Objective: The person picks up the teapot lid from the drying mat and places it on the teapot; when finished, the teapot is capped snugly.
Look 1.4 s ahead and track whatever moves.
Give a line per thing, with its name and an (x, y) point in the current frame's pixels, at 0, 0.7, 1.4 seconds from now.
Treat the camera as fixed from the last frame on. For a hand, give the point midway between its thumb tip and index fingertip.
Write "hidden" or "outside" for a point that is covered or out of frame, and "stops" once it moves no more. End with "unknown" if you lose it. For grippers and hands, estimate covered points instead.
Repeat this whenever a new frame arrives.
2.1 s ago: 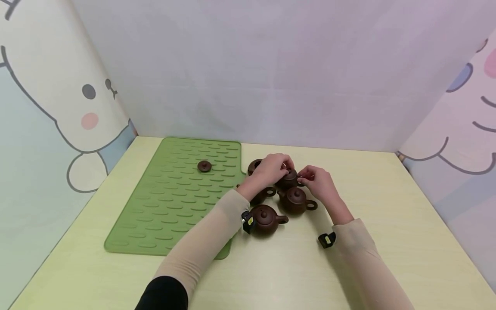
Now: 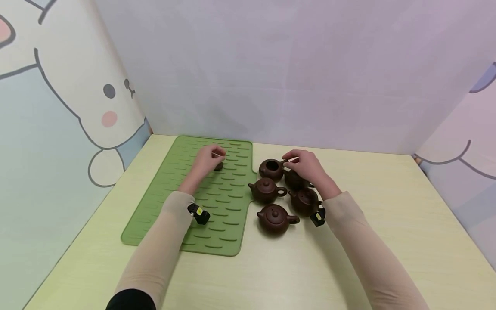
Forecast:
left hand: (223, 155) (215, 161) (223, 158)

